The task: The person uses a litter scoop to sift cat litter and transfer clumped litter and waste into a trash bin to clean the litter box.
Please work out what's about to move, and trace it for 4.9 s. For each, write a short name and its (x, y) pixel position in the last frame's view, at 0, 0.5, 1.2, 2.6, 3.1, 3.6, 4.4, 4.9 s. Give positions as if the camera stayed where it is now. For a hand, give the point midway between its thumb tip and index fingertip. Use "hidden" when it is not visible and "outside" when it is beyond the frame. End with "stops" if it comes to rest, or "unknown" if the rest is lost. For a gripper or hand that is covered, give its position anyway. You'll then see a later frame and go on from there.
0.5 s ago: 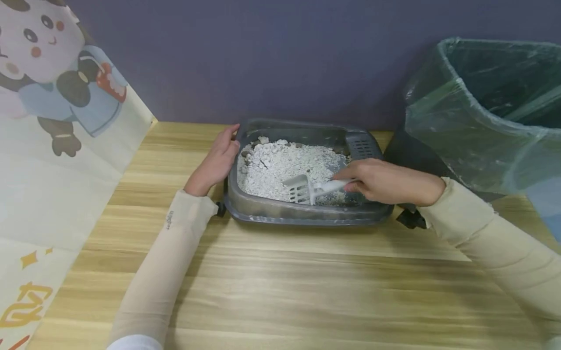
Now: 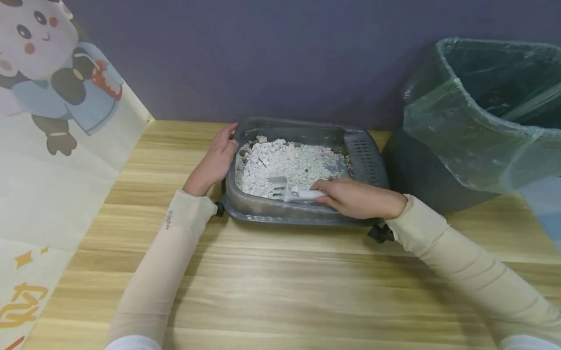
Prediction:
white slotted litter scoop: (290, 192) (290, 191) (294, 190) (297, 148) (299, 142) (300, 140) (301, 138) (298, 151)
right hand: (315, 199) (314, 193) (323, 191) (343, 167) (346, 165) (347, 164) (348, 164) (343, 166)

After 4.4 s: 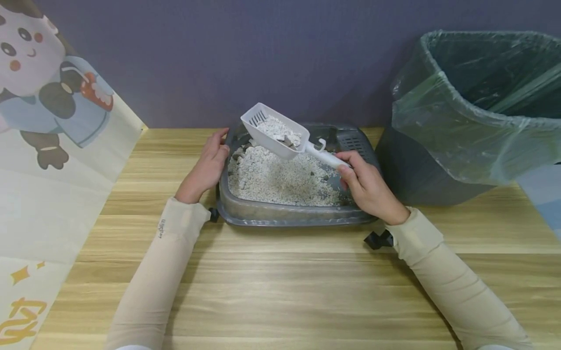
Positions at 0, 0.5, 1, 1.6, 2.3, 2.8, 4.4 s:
white slotted litter scoop: (291, 139) (289, 152) (298, 163) (316, 170) (302, 145) (303, 132) (300, 147)
right hand: (339, 163) (335, 165) (335, 167) (355, 172) (358, 158) (359, 149) (351, 157)

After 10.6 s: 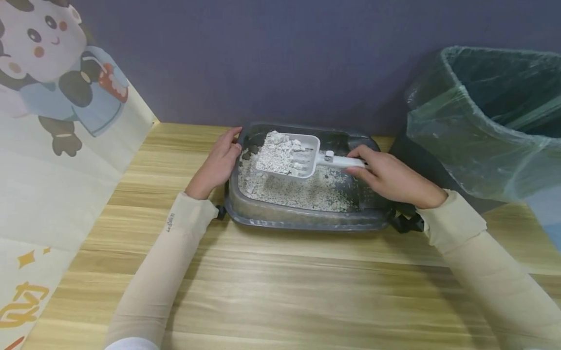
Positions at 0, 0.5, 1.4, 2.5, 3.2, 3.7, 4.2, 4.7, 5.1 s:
white slotted litter scoop: (302, 157) (302, 160) (303, 157) (306, 154) (307, 154) (306, 154) (304, 159) (317, 164) (315, 173)
right hand: (350, 167) (346, 175) (348, 175) (350, 172) (351, 171) (350, 172) (348, 172) (354, 170) (365, 174)

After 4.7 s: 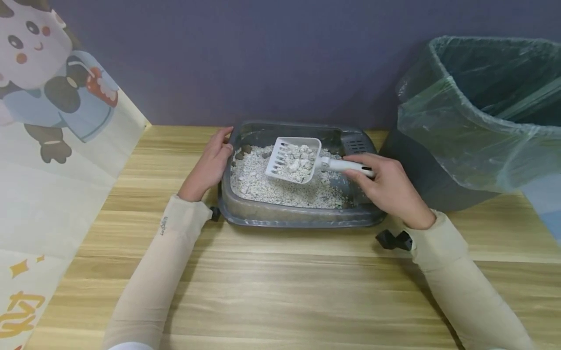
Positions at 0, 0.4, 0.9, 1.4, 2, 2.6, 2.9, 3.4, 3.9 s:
white slotted litter scoop: (309, 161) (306, 170) (306, 168) (313, 148) (311, 138) (308, 148) (306, 146) (309, 140) (310, 139)
right hand: (346, 166) (356, 171) (357, 169) (359, 161) (367, 154) (365, 160) (361, 160) stops

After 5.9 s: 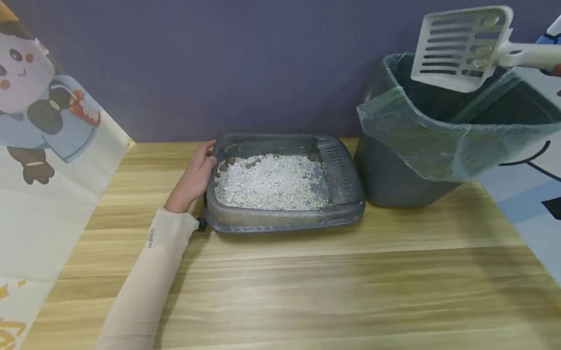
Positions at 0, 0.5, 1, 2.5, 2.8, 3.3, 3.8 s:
white slotted litter scoop: hidden (315, 133) (295, 155) (261, 163) (260, 160) (257, 165) (254, 170)

